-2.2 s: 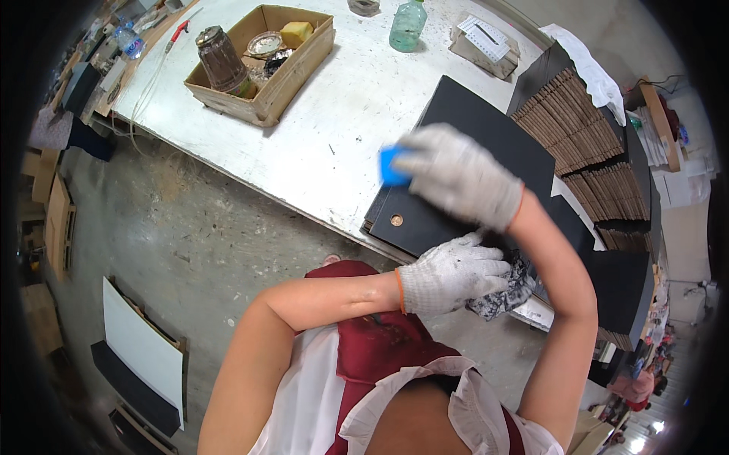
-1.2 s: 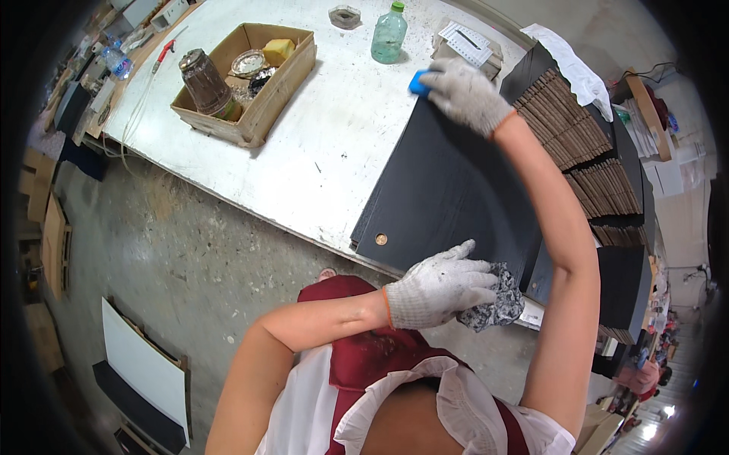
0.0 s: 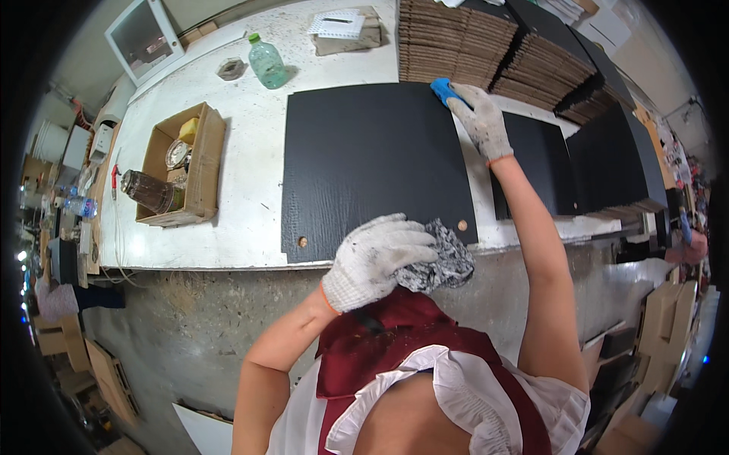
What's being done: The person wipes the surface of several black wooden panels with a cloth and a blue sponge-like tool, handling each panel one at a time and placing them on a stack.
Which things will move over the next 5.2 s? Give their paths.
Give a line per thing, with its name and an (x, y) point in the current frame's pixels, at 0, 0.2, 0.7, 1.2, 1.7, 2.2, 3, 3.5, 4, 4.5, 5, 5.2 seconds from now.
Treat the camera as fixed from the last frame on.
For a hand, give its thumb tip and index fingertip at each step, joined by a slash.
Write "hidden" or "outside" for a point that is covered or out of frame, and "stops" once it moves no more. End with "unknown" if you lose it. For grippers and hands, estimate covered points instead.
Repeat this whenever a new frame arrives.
blue sponge block: (444, 91) (472, 190) (453, 256) (273, 256) (510, 244) (469, 225) (301, 224) (447, 163) (457, 168) stops
gray mottled cloth: (440, 259) (439, 259) (331, 133) (338, 124) (329, 132) (324, 131) (344, 121) (340, 123) (336, 212) (308, 132) (247, 204) (354, 190)
left hand: (391, 280)/(431, 255) (394, 270)/(432, 255) (326, 141)/(319, 108) (336, 133)/(333, 103) (323, 138)/(318, 108) (319, 137)/(311, 107) (338, 130)/(334, 100) (335, 129)/(331, 99) (314, 222)/(332, 185) (305, 134)/(289, 117) (250, 216)/(242, 189) (345, 202)/(349, 157)
right hand: (450, 102)/(456, 88) (477, 215)/(480, 193) (466, 276)/(453, 261) (310, 278)/(282, 261) (514, 265)/(519, 242) (476, 249)/(473, 224) (325, 243)/(301, 224) (452, 178)/(458, 152) (465, 180)/(474, 156) (463, 179)/(474, 156) stops

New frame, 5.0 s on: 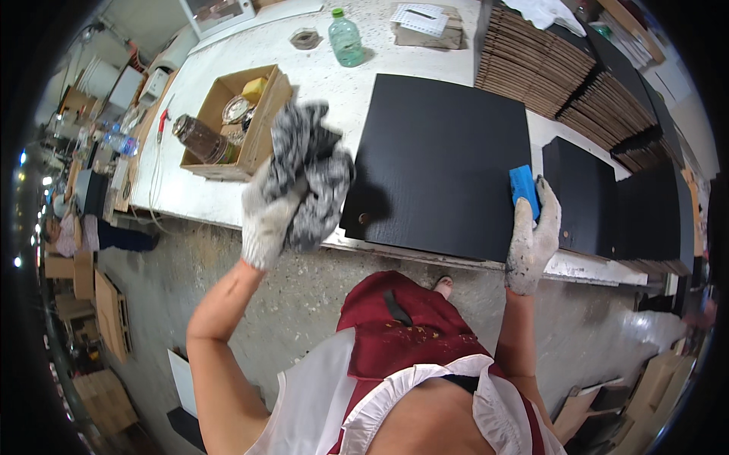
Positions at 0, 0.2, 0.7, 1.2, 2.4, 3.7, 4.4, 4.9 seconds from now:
blue sponge block: (524, 189) (525, 190) (562, 209) (552, 196) (593, 243) (618, 227) (619, 230) (614, 234)
gray mottled cloth: (311, 173) (421, 184) (511, 131) (382, 250) (370, 153) (553, 190) (559, 236) (474, 180)
black wooden panel: (441, 163) (441, 163) (441, 163) (441, 163) (505, 194) (585, 204) (584, 190) (584, 190)
left hand: (312, 185)/(308, 156) (411, 193)/(422, 149) (517, 138)/(522, 111) (346, 243)/(367, 212) (356, 140)/(383, 120) (552, 180)/(557, 178) (561, 241)/(557, 238) (451, 211)/(473, 165)
right hand: (527, 201)/(542, 182) (527, 203)/(545, 183) (560, 226)/(572, 209) (561, 209)/(567, 195) (601, 264)/(600, 239) (624, 234)/(623, 227) (626, 236)/(624, 229) (628, 245)/(615, 220)

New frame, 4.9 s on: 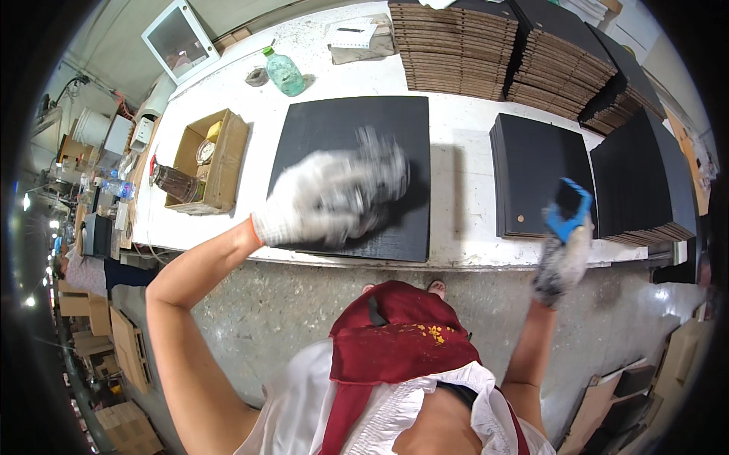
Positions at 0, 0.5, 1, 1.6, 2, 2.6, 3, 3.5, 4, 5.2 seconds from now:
blue sponge block: (568, 208) (433, 191) (438, 194) (449, 191) (448, 189) (275, 206) (266, 189) (269, 172) (259, 226) (462, 93)
gray mottled cloth: (370, 182) (355, 99) (313, 106) (302, 226) (402, 114) (421, 253) (430, 251) (419, 238) (418, 257) (393, 253)
black wooden panel: (353, 174) (353, 174) (353, 174) (353, 174) (369, 171) (357, 157) (360, 155) (349, 162) (347, 155) (348, 171)
left hand: (351, 216)/(367, 168) (361, 104)/(362, 86) (317, 108)/(313, 88) (286, 246)/(303, 212) (400, 122)/(413, 107) (390, 225)/(400, 206) (400, 264)/(430, 236) (397, 260)/(418, 234) (389, 283)/(417, 246) (358, 269)/(389, 246)
right hand: (584, 217)/(571, 192) (432, 207)/(461, 184) (441, 210)/(466, 187) (453, 210)/(476, 189) (451, 207)/(470, 183) (294, 217)/(277, 189) (283, 199)/(269, 187) (285, 178)/(270, 170) (274, 233)/(262, 226) (470, 103)/(472, 86)

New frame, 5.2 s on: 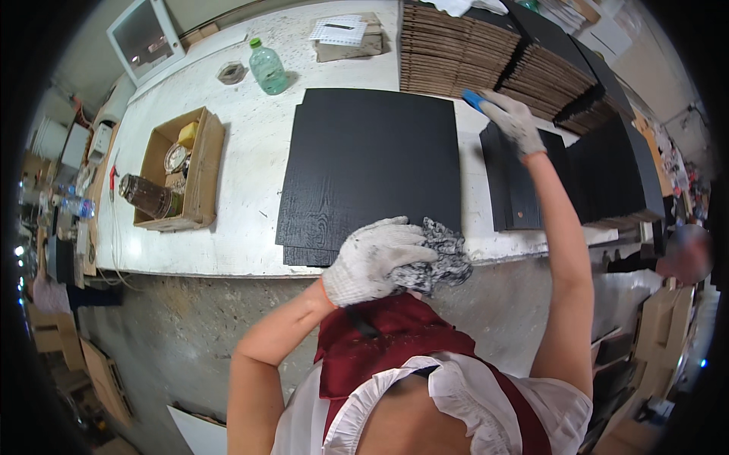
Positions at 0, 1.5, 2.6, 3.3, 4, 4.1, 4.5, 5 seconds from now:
blue sponge block: (474, 101) (268, 234) (440, 147) (517, 76) (465, 119) (468, 141) (473, 177) (487, 179)
gray mottled cloth: (435, 258) (350, 123) (298, 181) (277, 182) (285, 184) (263, 205) (339, 223) (435, 220)
black wooden panel: (374, 171) (374, 171) (365, 163) (404, 104) (373, 175) stops
left hand: (397, 277)/(431, 252) (338, 133)/(338, 100) (294, 196)/(282, 157) (274, 160)/(273, 125) (259, 200)/(287, 173) (239, 208)/(259, 177) (317, 239)/(332, 202) (407, 235)/(432, 204)
right hand: (482, 112)/(481, 95) (290, 266)/(274, 245) (443, 152)/(457, 132) (529, 83)/(511, 74) (472, 122)/(472, 105) (474, 142)/(481, 123) (478, 180)/(490, 163) (492, 187)/(504, 174)

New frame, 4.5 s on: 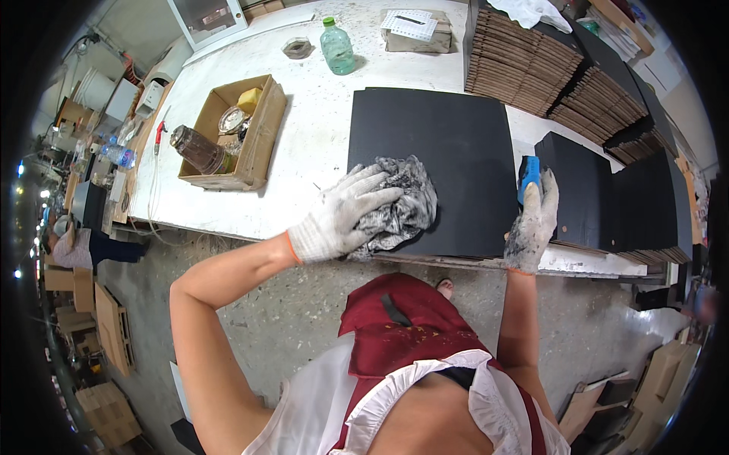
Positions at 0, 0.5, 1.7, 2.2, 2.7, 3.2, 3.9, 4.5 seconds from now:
blue sponge block: (529, 180) (540, 185) (340, 251) (365, 77) (338, 249) (360, 76) (518, 97) (520, 272)
gray mottled cloth: (396, 204) (488, 216) (491, 241) (504, 247) (505, 266) (502, 247) (486, 256) (482, 262)
left hand: (372, 216)/(393, 182) (459, 226)/(487, 200) (409, 302)/(428, 283) (473, 266)/(504, 239) (468, 266)/(489, 250) (460, 269)/(497, 246) (450, 277)/(485, 253) (440, 270)/(478, 258)
right hand: (534, 183)/(544, 170) (545, 192)/(556, 183) (370, 262)/(347, 249) (374, 85)/(366, 76) (373, 263)/(343, 250) (359, 76)/(361, 69) (521, 105)/(517, 99) (522, 290)/(530, 265)

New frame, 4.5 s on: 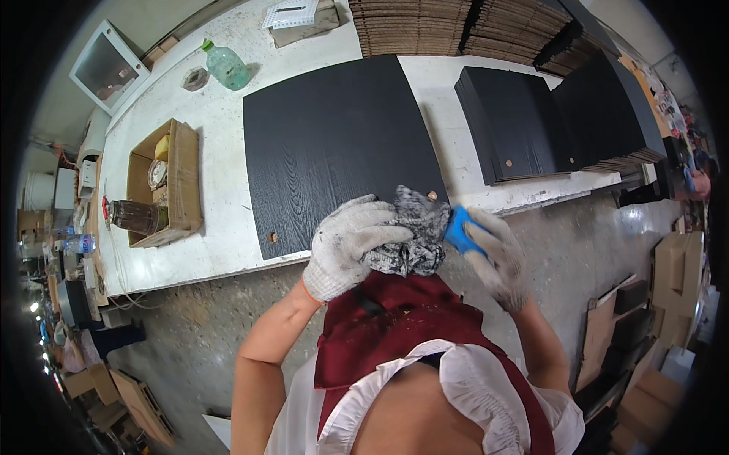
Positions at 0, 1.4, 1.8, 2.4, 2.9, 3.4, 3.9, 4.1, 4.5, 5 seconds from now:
blue sponge block: (464, 230) (440, 213) (451, 179) (386, 215) (281, 217) (286, 240) (467, 136) (469, 140) (472, 141) (415, 123)
gray mottled cloth: (412, 233) (296, 115) (288, 119) (290, 116) (294, 111) (293, 111) (286, 120) (372, 135) (397, 233) (263, 142)
left hand: (370, 256)/(406, 231) (296, 128)/(286, 97) (287, 128)/(275, 99) (289, 127)/(279, 97) (297, 122)/(284, 91) (291, 125)/(286, 93) (286, 130)/(280, 100) (364, 164)/(378, 125) (350, 260)/(387, 229) (237, 134)/(237, 118)
right hand: (473, 248)/(471, 220) (455, 233)/(437, 217) (459, 206)/(452, 180) (400, 237)/(390, 216) (303, 237)/(280, 221) (313, 253)/(292, 238) (485, 142)/(480, 128) (484, 148)/(483, 133) (488, 152)/(491, 133) (421, 137)/(438, 104)

